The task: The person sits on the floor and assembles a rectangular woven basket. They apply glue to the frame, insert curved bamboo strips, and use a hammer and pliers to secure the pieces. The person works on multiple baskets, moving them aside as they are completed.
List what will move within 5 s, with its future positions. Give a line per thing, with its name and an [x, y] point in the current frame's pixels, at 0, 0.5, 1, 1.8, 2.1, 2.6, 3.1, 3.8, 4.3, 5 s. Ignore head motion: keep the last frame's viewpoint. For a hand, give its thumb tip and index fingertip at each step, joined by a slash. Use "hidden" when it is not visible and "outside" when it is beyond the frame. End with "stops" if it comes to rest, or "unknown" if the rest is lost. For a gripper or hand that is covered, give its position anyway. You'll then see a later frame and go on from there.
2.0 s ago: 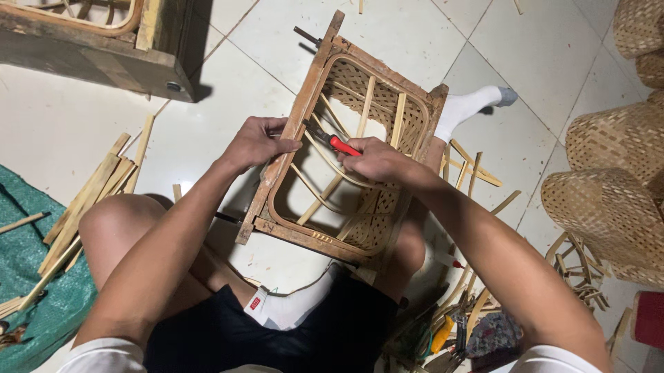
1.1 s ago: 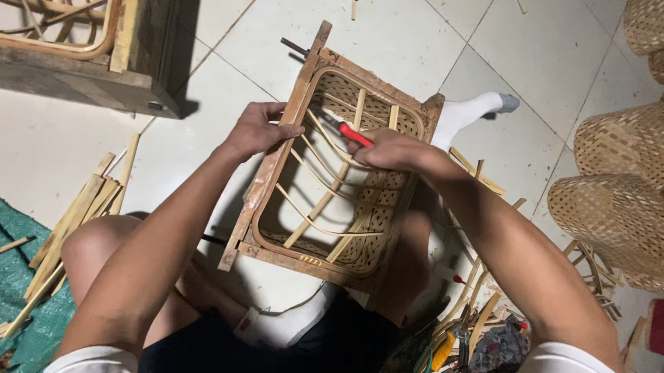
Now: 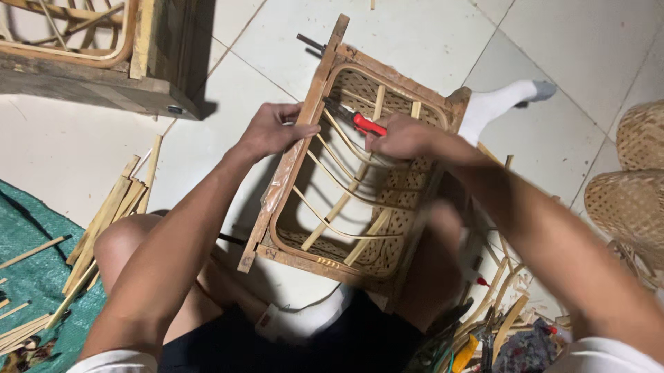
woven basket in wooden mold frame: [358, 171] [359, 171] [357, 173] [357, 164] [349, 162] [347, 167] [344, 169] [317, 158] [315, 153] [327, 167]
red-handled pliers: [361, 121] [341, 168] [338, 167] [392, 216] [432, 324] [412, 326] [419, 299] [419, 287] [412, 285] [412, 285]
left hand: [314, 134]/[307, 113] [295, 181]/[289, 153] [296, 182]/[292, 152] [235, 216]/[232, 200] [296, 287]/[292, 247] [305, 279]/[306, 247] [303, 280]/[304, 237] [236, 225]/[230, 210] [236, 221]/[232, 214] [281, 92]/[280, 86]
right hand: [367, 147]/[374, 157] [344, 189]/[359, 200] [340, 189]/[357, 201] [397, 255]/[396, 251] [414, 329]/[419, 316] [396, 338]/[415, 342] [404, 311]/[422, 313] [413, 311]/[419, 303] [433, 326]/[440, 324] [456, 288]/[475, 288]

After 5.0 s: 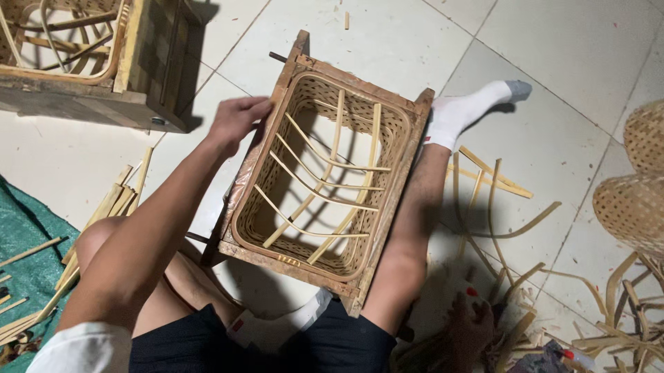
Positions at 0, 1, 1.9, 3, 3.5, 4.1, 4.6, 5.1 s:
woven basket in wooden mold frame: [322, 176] [317, 173] [295, 158] [330, 169] [328, 174] [330, 175] [334, 173] [332, 182]
red-handled pliers: [413, 293] [413, 293] [413, 293] [412, 207] [342, 102] [339, 99] [345, 113] [337, 111]
small glue bottle with red cap: [464, 289] [469, 268] [451, 231] stops
left hand: [267, 105]/[268, 102] [285, 94]/[281, 99] [269, 98]/[268, 96] [300, 93]/[297, 86] [303, 95]/[302, 82] [309, 99]/[305, 88] [315, 105]/[306, 84] [304, 97]/[297, 67]
right hand: [461, 296]/[483, 297] [439, 257]/[451, 263] [437, 249]/[447, 260] [400, 205]/[402, 179] [347, 122]/[340, 118] [346, 122]/[356, 130] [339, 129]/[347, 147] [339, 130]/[336, 142]

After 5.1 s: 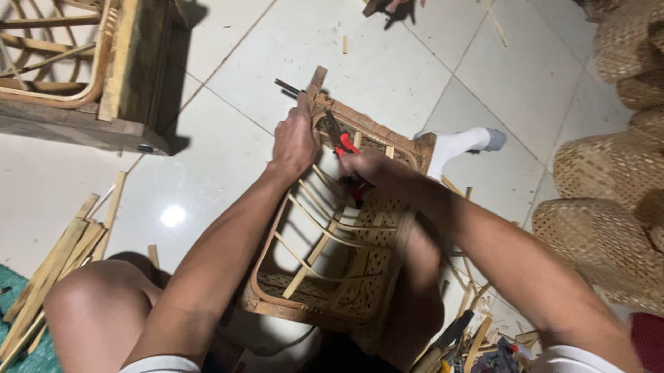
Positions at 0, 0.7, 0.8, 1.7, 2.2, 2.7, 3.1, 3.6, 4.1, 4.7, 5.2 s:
woven basket in wooden mold frame: [332, 212] [321, 216] [320, 214] [333, 198] [330, 197] [333, 206] [325, 199] [325, 199] [318, 197] [316, 204] [313, 203]
red-handled pliers: [343, 145] [387, 210] [386, 197] [393, 191] [426, 334] [414, 341] [402, 337] stops
small glue bottle with red cap: [438, 256] [438, 256] [438, 256] [438, 256] [438, 256] [438, 256] [438, 253] [452, 259] [380, 149] [358, 125] [355, 122]
left hand: [308, 126]/[303, 95] [306, 138]/[341, 114] [311, 140]/[339, 113] [274, 238]/[280, 223] [242, 294]/[285, 279] [274, 313]/[277, 274] [268, 341]/[257, 310] [276, 297]/[269, 274] [262, 179]/[251, 154] [275, 180]/[262, 157] [272, 181]/[262, 159]
right hand: [347, 165]/[341, 175] [388, 221]/[367, 214] [384, 207]/[361, 203] [391, 231]/[375, 215] [415, 345]/[419, 332] [396, 349]/[404, 354] [425, 258]/[438, 254] [450, 253]/[454, 248] [373, 157]/[386, 140] [363, 137]/[366, 119] [362, 133]/[365, 114]

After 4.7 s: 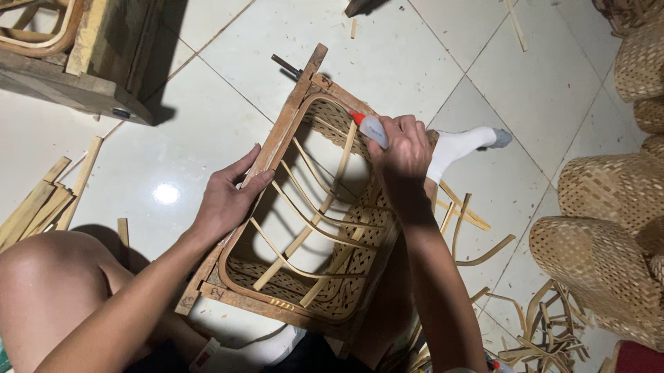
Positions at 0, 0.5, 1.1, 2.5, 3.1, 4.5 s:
small glue bottle with red cap: [371, 128] [368, 124] [377, 132] [433, 165] [436, 171] [447, 184]
left hand: [271, 177]/[259, 148] [267, 177]/[258, 149] [266, 175]/[255, 146] [261, 176]/[250, 148] [262, 176]/[249, 147] [257, 174]/[244, 151]
right hand: [373, 141]/[380, 122] [373, 136]/[379, 116] [379, 144]/[387, 126] [421, 168]/[436, 155] [426, 173]/[437, 161] [436, 186]/[449, 171]

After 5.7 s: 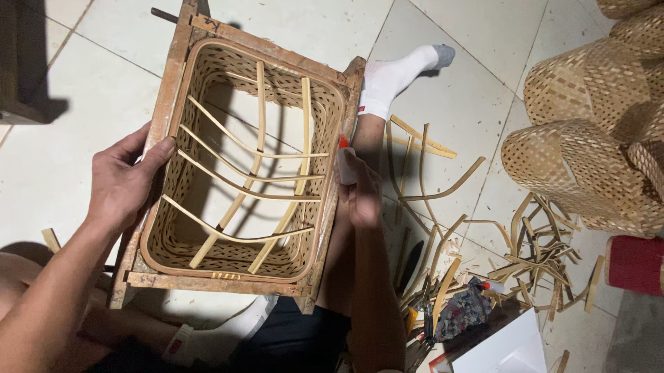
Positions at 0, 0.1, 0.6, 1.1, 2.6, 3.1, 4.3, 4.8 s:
small glue bottle with red cap: [345, 164] [344, 167] [335, 190] [336, 193] [322, 238] [316, 255] [313, 281] [312, 311]
left hand: [170, 145]/[156, 127] [171, 145]/[157, 125] [164, 143]/[152, 123] [164, 142]/[153, 121] [162, 142]/[150, 122] [160, 141]/[151, 121] [158, 138]/[151, 119] [157, 136]/[152, 118]
right hand: [354, 158]/[342, 164] [350, 164]/[338, 174] [343, 189]/[329, 189] [343, 201]/[332, 194] [326, 232]/[315, 235] [319, 250]/[309, 256] [315, 276]/[307, 285] [313, 308]/[305, 308]

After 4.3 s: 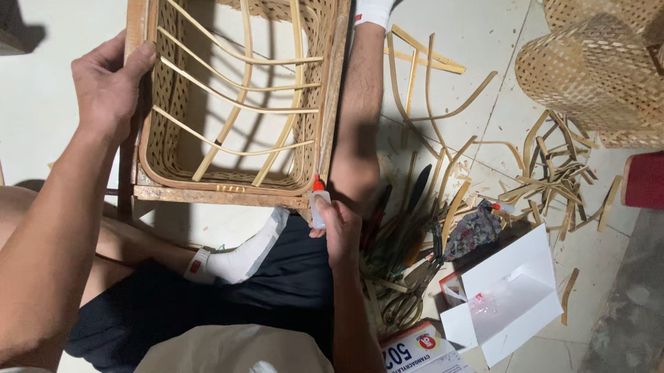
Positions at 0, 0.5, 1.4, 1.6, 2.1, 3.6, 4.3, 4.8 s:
woven basket in wooden mold frame: [237, 83] [239, 84] [253, 85] [251, 84] [251, 84] [248, 71] [242, 67] [237, 59]
small glue bottle with red cap: [320, 205] [319, 233] [332, 206] [331, 205] [314, 206] [285, 199] [263, 192] [240, 192]
left hand: [151, 49]/[141, 30] [148, 46]/[142, 30] [165, 182]/[143, 153] [164, 181]/[143, 152] [167, 184]/[141, 151] [175, 181]/[145, 150] [177, 182]/[149, 151] [177, 183]/[150, 151]
right hand: [322, 200]/[314, 211] [321, 229]/[313, 231] [330, 217]/[338, 195] [332, 218]/[336, 195] [313, 219]/[317, 193] [283, 210]/[290, 187] [261, 203]/[266, 181] [240, 201]/[238, 179]

